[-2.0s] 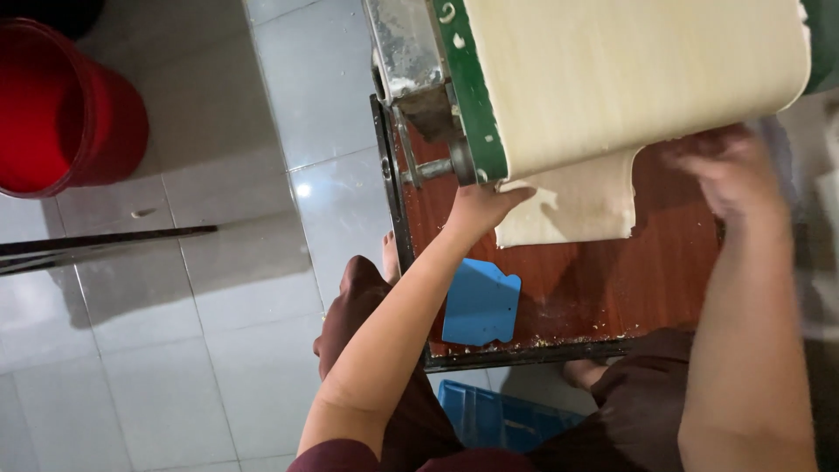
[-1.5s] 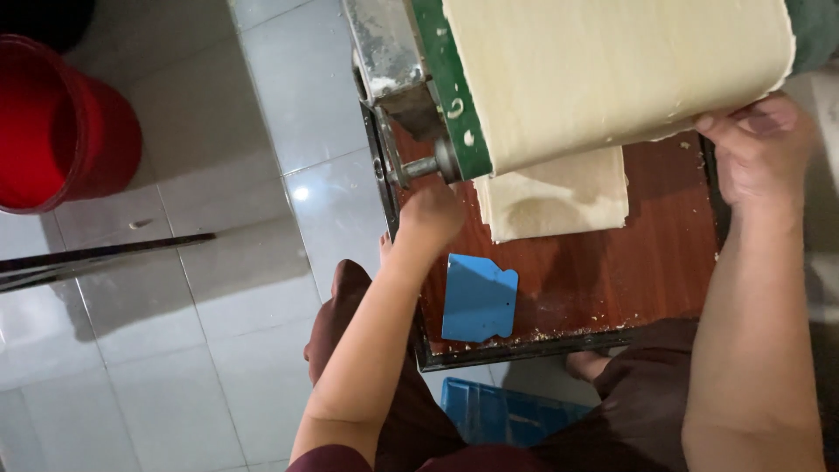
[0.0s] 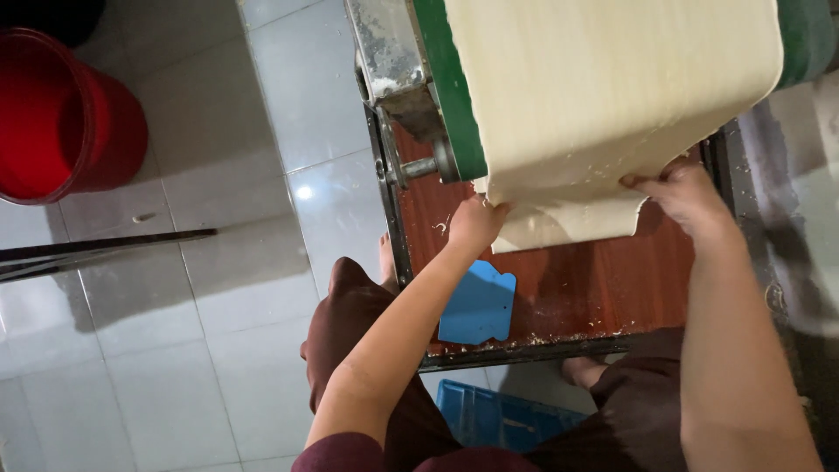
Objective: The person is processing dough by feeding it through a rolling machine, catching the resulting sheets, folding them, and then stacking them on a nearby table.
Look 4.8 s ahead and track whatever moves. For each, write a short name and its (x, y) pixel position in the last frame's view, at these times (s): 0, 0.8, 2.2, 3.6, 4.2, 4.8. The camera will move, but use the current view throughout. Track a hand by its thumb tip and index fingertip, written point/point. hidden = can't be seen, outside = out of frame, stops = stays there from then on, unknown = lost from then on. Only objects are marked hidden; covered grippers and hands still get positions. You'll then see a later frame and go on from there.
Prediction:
left hand: (514, 203)/(490, 217) (520, 178)/(503, 151) (523, 205)/(510, 209) (511, 194)/(472, 208) (537, 187)/(536, 171) (535, 197)/(530, 214)
right hand: (624, 182)/(625, 171) (673, 135)/(696, 123) (637, 186)/(643, 185) (667, 145)/(707, 99) (697, 141)/(713, 118) (655, 168)/(663, 168)

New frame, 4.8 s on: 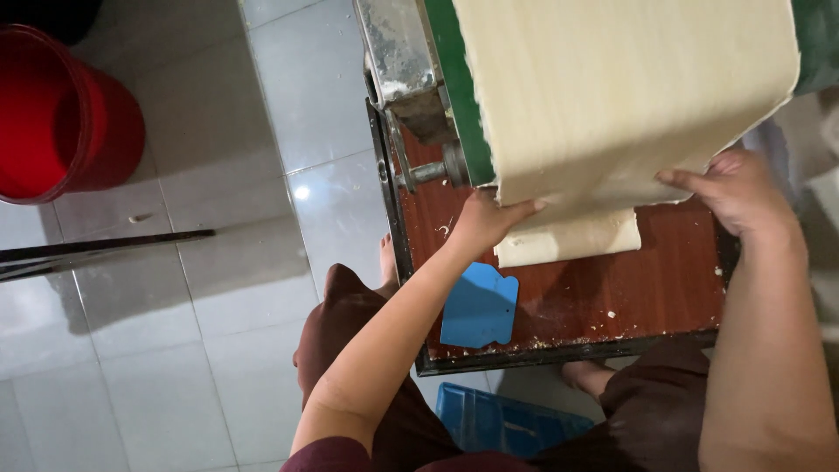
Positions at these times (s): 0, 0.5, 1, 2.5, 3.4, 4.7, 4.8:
left hand: (543, 201)/(537, 218) (528, 227)/(498, 221) (509, 206)/(508, 188) (546, 189)/(543, 168) (533, 213)/(511, 226) (540, 186)/(522, 151) (548, 187)/(526, 147)
right hand: (662, 172)/(670, 173) (629, 207)/(634, 185) (605, 215)/(633, 228) (709, 153)/(724, 129) (625, 207)/(654, 222) (716, 138)/(745, 115) (714, 143)/(735, 117)

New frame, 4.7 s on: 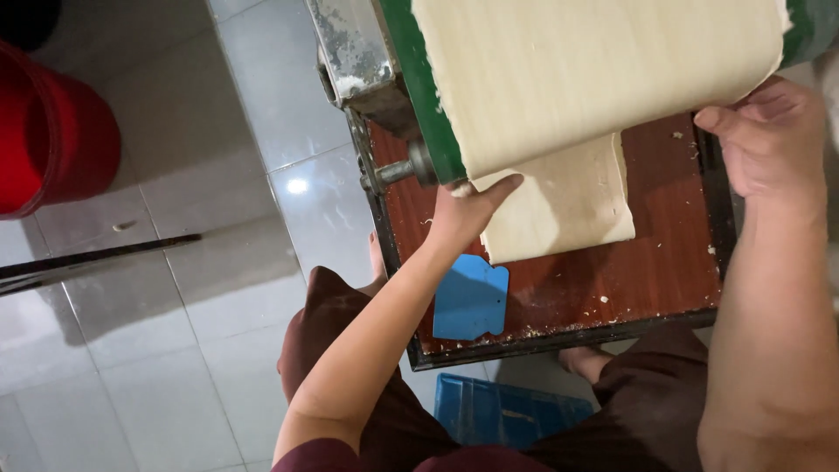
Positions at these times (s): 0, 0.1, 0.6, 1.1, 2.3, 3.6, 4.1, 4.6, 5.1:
long pale dough sheet: (590, 94) (589, 96) (592, 113) (594, 116) (596, 116) (597, 122) (600, 121) (600, 123) (599, 109)
left hand: (516, 177)/(497, 141) (523, 179)/(499, 137) (520, 184)/(484, 181) (529, 224)/(511, 219) (518, 250)/(479, 238) (463, 183)/(504, 181) (486, 226)/(489, 218) (456, 278)/(471, 283) (507, 210)/(485, 175)
right hand: (699, 116)/(728, 90) (696, 122)/(718, 93) (700, 144)/(695, 80) (629, 186)/(634, 154) (597, 194)/(625, 193) (643, 177)/(639, 155) (611, 213)/(618, 197) (591, 219)/(634, 210) (623, 186)/(650, 173)

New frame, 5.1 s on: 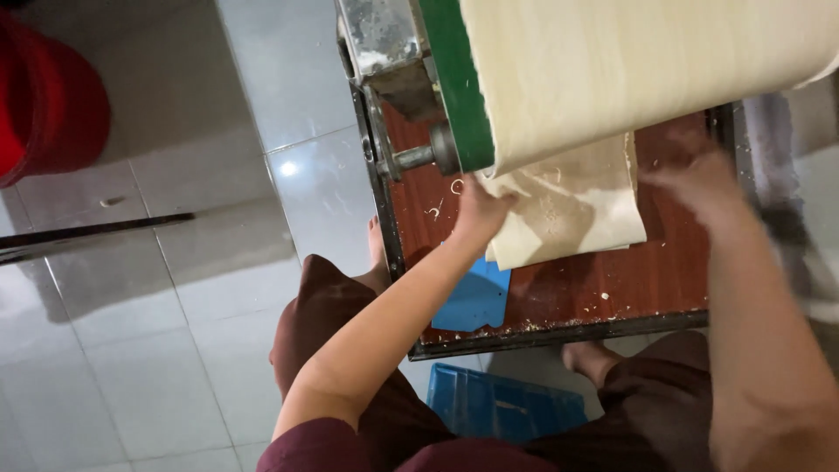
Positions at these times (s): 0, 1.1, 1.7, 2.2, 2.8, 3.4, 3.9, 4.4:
long pale dough sheet: (616, 102) (622, 114) (619, 122) (612, 125) (572, 212) (570, 209) (567, 208) (664, 223)
left hand: (516, 202)/(494, 165) (534, 199)/(536, 200) (526, 243)/(502, 249) (509, 249)/(503, 255) (464, 204)/(469, 220) (513, 192)/(493, 207) (515, 185)/(495, 195) (602, 213)/(587, 195)
right hand: (634, 183)/(661, 171) (640, 195)/(637, 196) (654, 174)/(655, 155) (617, 188)/(660, 180) (728, 128)/(693, 140) (599, 188)/(629, 182) (605, 171)/(618, 170) (708, 256)/(711, 243)

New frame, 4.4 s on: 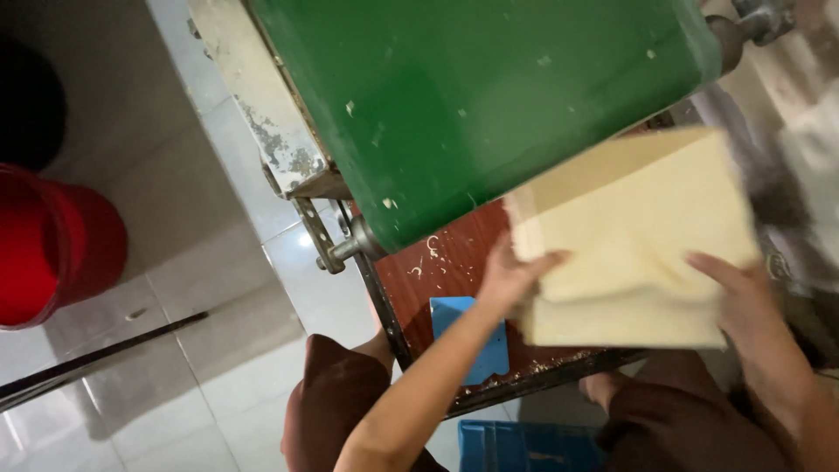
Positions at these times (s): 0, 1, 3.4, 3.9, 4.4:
long pale dough sheet: (629, 243) (659, 256) outside outside outside
left hand: (559, 248)/(545, 232) (614, 230)/(560, 218) unknown
right hand: (686, 264)/(689, 250) (698, 280)/(696, 266) unknown

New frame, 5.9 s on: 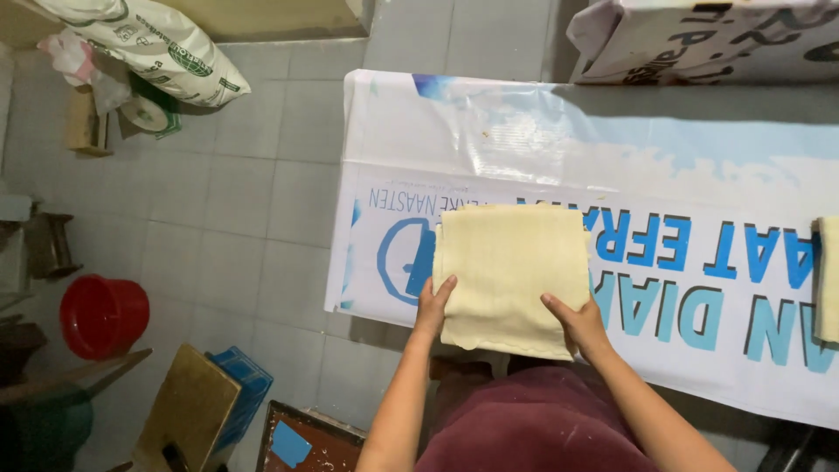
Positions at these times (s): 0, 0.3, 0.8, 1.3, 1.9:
long pale dough sheet: (513, 279) (500, 280) (482, 275) (484, 229) (711, 137)
left hand: (449, 278)/(441, 276) (447, 275)/(442, 270) (415, 284)/(420, 284) (409, 241)/(399, 229) (669, 95)/(646, 103)
right hand: (532, 295)/(561, 285) (528, 297)/(552, 288) (528, 303)/(551, 267) (554, 276)/(563, 234) (755, 177)/(749, 163)

